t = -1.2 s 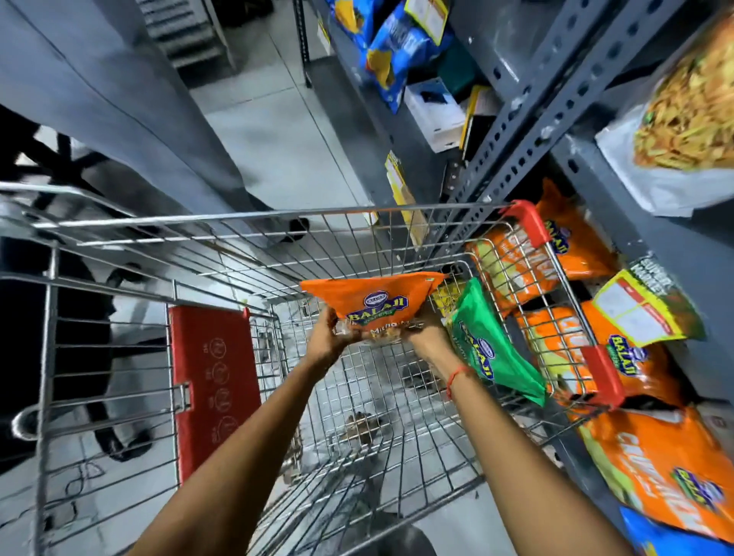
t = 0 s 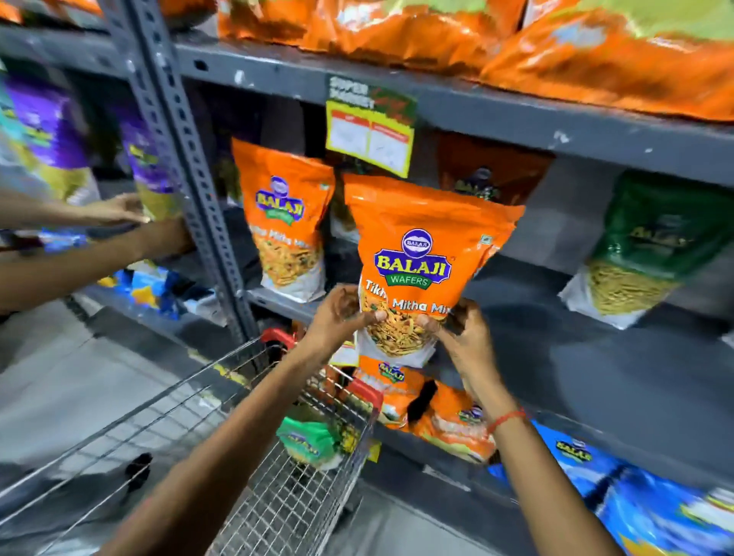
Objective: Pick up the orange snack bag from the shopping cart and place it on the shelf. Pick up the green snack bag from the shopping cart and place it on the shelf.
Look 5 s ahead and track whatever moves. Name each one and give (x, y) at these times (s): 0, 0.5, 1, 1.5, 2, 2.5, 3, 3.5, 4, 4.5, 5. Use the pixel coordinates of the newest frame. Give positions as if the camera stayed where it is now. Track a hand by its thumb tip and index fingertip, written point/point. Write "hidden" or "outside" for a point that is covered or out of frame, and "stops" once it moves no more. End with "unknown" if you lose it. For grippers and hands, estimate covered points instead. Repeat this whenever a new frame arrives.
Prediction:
orange Balaji snack bag: (413, 269) (434, 262) (427, 266) (431, 262) stops
green Balaji snack bag: (307, 440) (307, 440) (307, 440) (307, 440) (302, 432) (283, 390) (307, 342) (476, 311) (682, 337) (720, 354) (720, 352)
left hand: (378, 319)/(369, 301) (396, 287)/(398, 276) (379, 264)/(384, 264) (237, 411)/(217, 399) (297, 440)/(296, 435) (263, 445)/(250, 427) (275, 410)/(254, 401) (457, 403)/(427, 373) (628, 406)/(623, 376) (648, 357)/(633, 347) (640, 330)/(643, 327)
right hand: (419, 319)/(441, 300) (457, 293)/(468, 292) (479, 294)/(479, 287) (347, 410)/(336, 386) (328, 431)/(335, 440) (288, 420)/(296, 422) (318, 411)/(328, 373) (488, 397)/(497, 356) (678, 410)/(701, 373) outside outside

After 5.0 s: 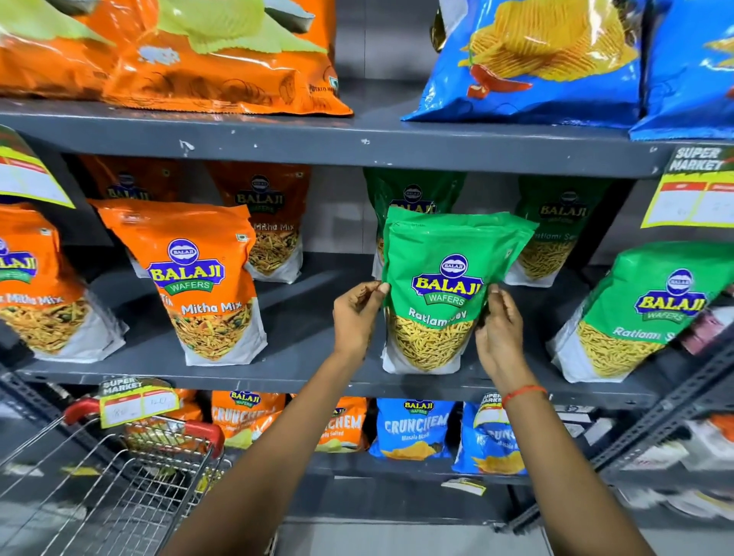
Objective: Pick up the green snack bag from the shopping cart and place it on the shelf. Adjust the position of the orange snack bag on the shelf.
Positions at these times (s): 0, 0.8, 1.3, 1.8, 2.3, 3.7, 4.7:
orange Balaji snack bag: (192, 281) (192, 281) (192, 281) (192, 281) (192, 281) (204, 280) (215, 281)
left hand: (385, 290)/(389, 287) (399, 364)/(387, 336) (400, 367)/(386, 338) (401, 367)/(388, 340) (397, 360)/(367, 319) (167, 288)/(175, 276) (201, 352)/(203, 321)
right hand: (486, 291)/(482, 289) (449, 328)/(439, 320) (450, 326)/(439, 323) (454, 327)/(439, 330) (470, 324)/(493, 317) (255, 285)/(252, 288) (206, 341)/(247, 308)

